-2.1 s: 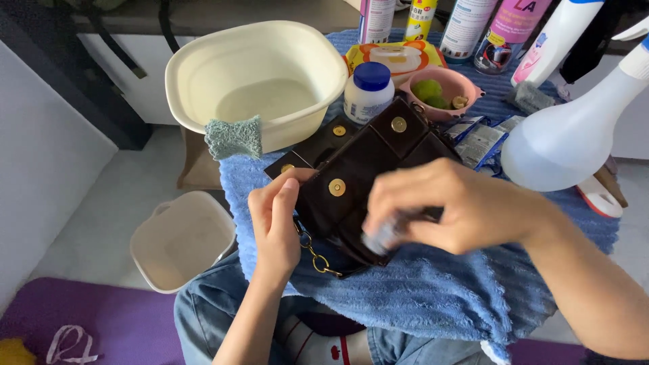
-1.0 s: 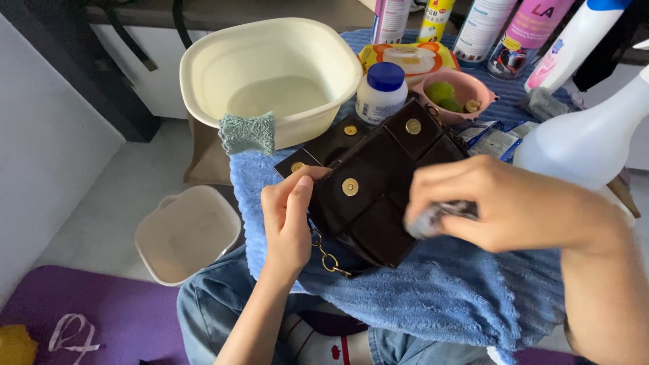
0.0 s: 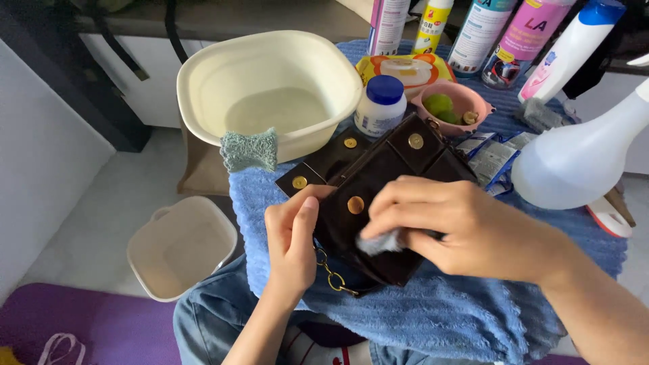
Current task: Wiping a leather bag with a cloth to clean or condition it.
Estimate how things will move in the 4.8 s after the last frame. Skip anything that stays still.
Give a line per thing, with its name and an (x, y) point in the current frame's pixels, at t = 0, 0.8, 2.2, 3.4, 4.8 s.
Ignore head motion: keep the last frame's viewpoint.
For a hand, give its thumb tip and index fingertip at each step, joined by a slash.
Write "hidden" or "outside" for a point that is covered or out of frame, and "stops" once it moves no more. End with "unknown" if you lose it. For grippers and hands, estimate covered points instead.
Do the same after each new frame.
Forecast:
small gray cloth: (383, 241) (392, 251) (391, 247) (415, 260) (395, 239)
right hand: (400, 238)/(374, 250) (399, 253)/(374, 262) (395, 245)/(377, 244) (412, 265)/(393, 263) (391, 251)/(376, 243)

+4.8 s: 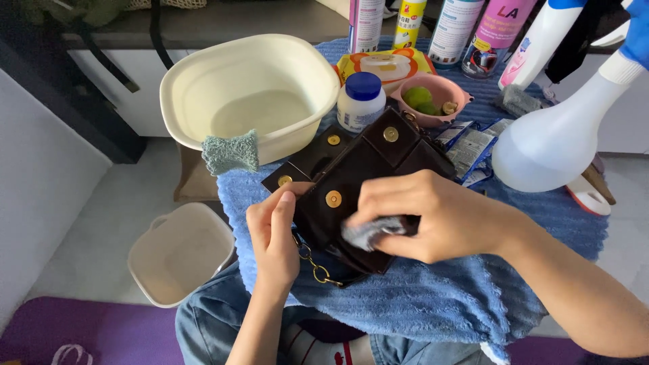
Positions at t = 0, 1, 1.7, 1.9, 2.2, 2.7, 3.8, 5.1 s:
small gray cloth: (372, 232) (373, 229) (397, 253) (368, 215) (402, 241) (371, 212) (376, 247) (374, 191)
left hand: (287, 194)/(321, 197) (288, 194)/(319, 197) (287, 195)/(317, 198) (287, 196)/(318, 199) (286, 195)/(318, 197) (287, 194)/(319, 197) (289, 188)/(322, 194) (355, 193)/(368, 176)
right hand: (370, 245)/(353, 238) (385, 231)/(359, 226) (395, 242)/(388, 260) (382, 215)/(358, 211) (402, 228)/(392, 237) (386, 209)/(369, 204) (390, 237)/(366, 249) (387, 187)/(360, 189)

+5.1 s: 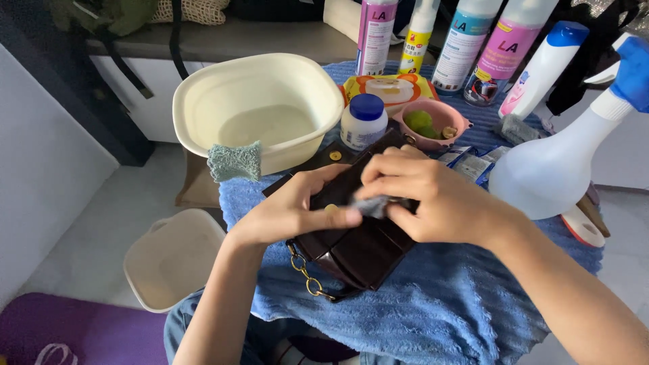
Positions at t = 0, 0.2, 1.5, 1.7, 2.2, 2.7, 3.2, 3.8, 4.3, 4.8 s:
small gray cloth: (373, 206) (360, 188) (375, 188) (349, 186) (383, 158) (399, 181) (386, 215) (427, 257) (435, 253) (410, 228)
left hand: (354, 205)/(368, 190) (313, 151)/(355, 178) (311, 156)/(357, 185) (310, 152)/(346, 206) (313, 159)/(356, 196) (317, 161)/(357, 197) stops
right hand: (386, 202)/(360, 202) (367, 189)/(347, 175) (399, 176)/(361, 182) (372, 178)/(344, 181) (400, 159)/(371, 159) (411, 180)/(389, 189) (397, 203)/(376, 212) (430, 251)/(415, 263) (437, 236)/(428, 257) (428, 234)/(404, 227)

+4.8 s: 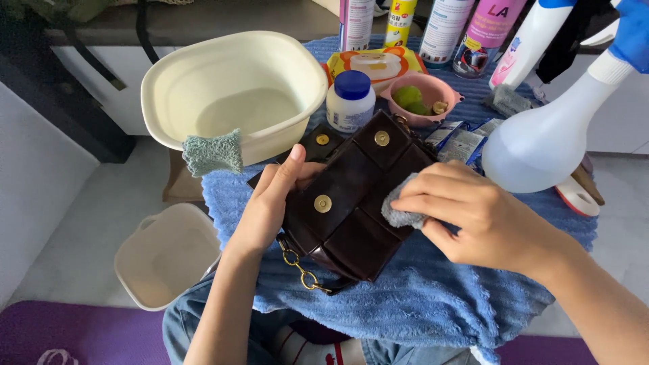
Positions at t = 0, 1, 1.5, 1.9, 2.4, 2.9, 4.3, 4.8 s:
small gray cloth: (402, 209) (407, 233) (377, 212) (410, 233) (383, 229) (364, 207) (339, 228) (436, 207)
left hand: (302, 148)/(345, 177) (302, 146)/(346, 181) (300, 147)/(343, 179) (302, 148)/(344, 181) (298, 147)/(342, 177) (297, 144)/(340, 178) (296, 145)/(340, 178) (313, 137)/(353, 173)
right hand: (421, 214)/(395, 208) (437, 220)/(398, 235) (398, 202)/(371, 207) (437, 210)/(400, 224) (419, 212)/(383, 227) (389, 195)/(361, 205) (363, 215)/(338, 222) (467, 195)/(435, 203)

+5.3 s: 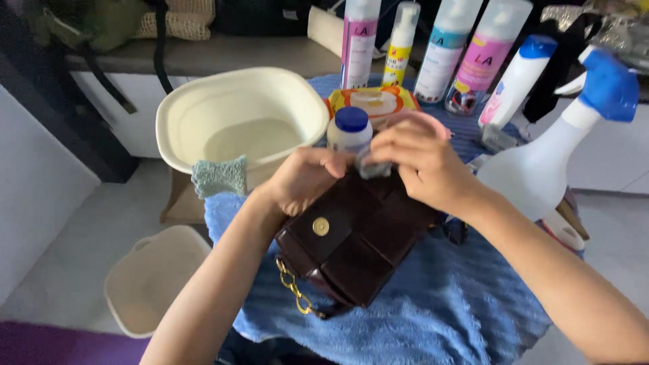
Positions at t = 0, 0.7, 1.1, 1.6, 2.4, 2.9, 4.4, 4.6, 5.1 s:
small gray cloth: (373, 163) (375, 178) (390, 146) (390, 150) (383, 162) (388, 169) (440, 191) (376, 167) (379, 159)
left hand: (344, 168)/(381, 171) (334, 177)/(381, 167) (351, 183)/(382, 175) (366, 188)/(379, 182) (372, 193)/(383, 187) (374, 190)/(387, 185) (353, 137)/(396, 165) (351, 132)/(400, 174) (350, 132)/(389, 163)
right hand: (398, 148)/(367, 161) (399, 160)/(368, 181) (418, 148)/(380, 144) (415, 151)/(379, 148) (408, 155)/(376, 168) (412, 158)/(384, 170) (459, 188)/(429, 188) (385, 174)/(377, 158) (373, 166)/(363, 149)

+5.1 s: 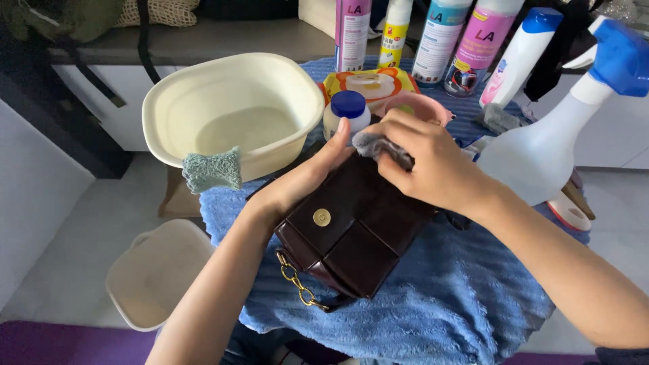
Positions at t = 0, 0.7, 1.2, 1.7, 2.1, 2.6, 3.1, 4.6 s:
small gray cloth: (379, 147) (390, 139) (384, 152) (402, 169) (416, 147) (407, 135) (406, 124) (404, 161)
left hand: (348, 120)/(390, 151) (348, 122)/(391, 150) (350, 123)/(393, 168) (350, 125)/(383, 142) (351, 124)/(386, 144) (386, 119)/(402, 144) (381, 123)/(398, 149) (347, 121)/(391, 149)
right hand: (373, 155)/(362, 138) (383, 149)/(371, 147) (407, 148)/(376, 151) (431, 155)/(392, 169) (440, 135)/(404, 151) (399, 141)/(393, 125) (410, 128)/(399, 118) (432, 153)/(390, 156)

